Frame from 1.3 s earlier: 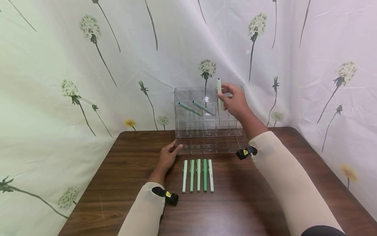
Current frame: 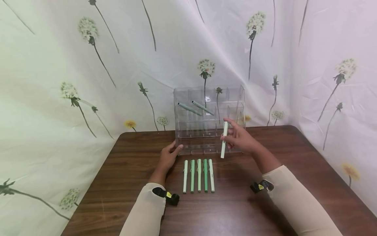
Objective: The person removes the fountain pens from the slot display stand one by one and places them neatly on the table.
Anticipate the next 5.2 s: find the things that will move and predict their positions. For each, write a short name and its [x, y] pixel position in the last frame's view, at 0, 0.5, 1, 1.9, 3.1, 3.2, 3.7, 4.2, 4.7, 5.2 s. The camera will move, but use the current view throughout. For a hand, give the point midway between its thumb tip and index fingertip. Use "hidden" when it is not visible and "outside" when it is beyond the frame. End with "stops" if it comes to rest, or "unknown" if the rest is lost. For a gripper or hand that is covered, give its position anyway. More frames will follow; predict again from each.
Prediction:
pale mint-white fountain pen: [224, 140] [225, 149] [226, 157] [225, 165] [219, 171] [220, 172] [219, 174] stops
right hand: [215, 127] [214, 137] [213, 145] [212, 155] [209, 161] [208, 161] [208, 163] stops

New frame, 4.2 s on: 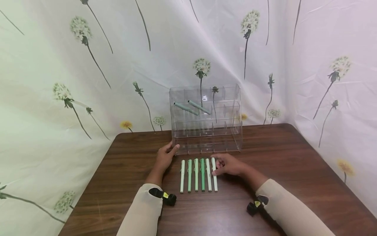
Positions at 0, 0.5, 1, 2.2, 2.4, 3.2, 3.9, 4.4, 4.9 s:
right hand: [204, 164] [204, 164] [204, 164] [204, 165] [204, 164] [206, 160] [206, 150] [206, 139] [203, 126]

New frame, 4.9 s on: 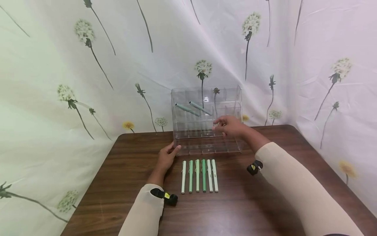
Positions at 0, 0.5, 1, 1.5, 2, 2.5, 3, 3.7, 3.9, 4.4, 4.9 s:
blue-gray fountain pen: [200, 108] [200, 108] [200, 108] [200, 108] [200, 108] [200, 108] [201, 105] [202, 99] [203, 96] [206, 95] [208, 106]
right hand: [205, 127] [203, 112] [198, 107] [191, 107] [189, 108] [190, 107] [190, 104] [191, 97] [193, 95] [195, 93] [199, 104]

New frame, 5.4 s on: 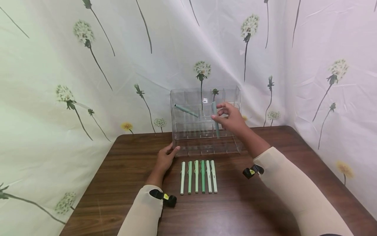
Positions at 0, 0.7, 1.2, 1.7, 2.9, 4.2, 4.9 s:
blue-gray fountain pen: [216, 120] [220, 137] [222, 148] [223, 159] [221, 173] [219, 175] [219, 176]
right hand: [206, 112] [208, 123] [211, 136] [212, 148] [211, 162] stops

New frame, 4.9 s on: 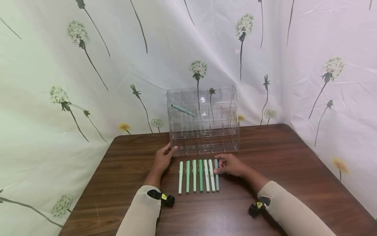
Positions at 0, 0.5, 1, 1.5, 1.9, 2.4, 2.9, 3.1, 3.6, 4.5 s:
right hand: [207, 164] [207, 163] [208, 161] [208, 157] [206, 149] [201, 138] [195, 127] [193, 121] [188, 109] [176, 108]

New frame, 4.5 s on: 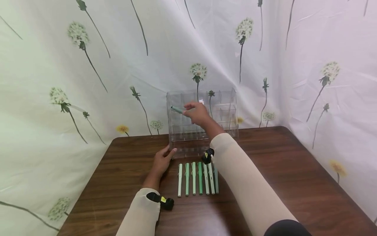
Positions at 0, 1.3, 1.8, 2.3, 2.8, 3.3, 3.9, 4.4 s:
sage green fountain pen: [183, 113] [183, 113] [183, 111] [185, 103] [186, 97] [189, 95] [206, 107] [210, 121]
right hand: [175, 110] [172, 112] [173, 109] [175, 102] [176, 95] [180, 94] [197, 105] [202, 120]

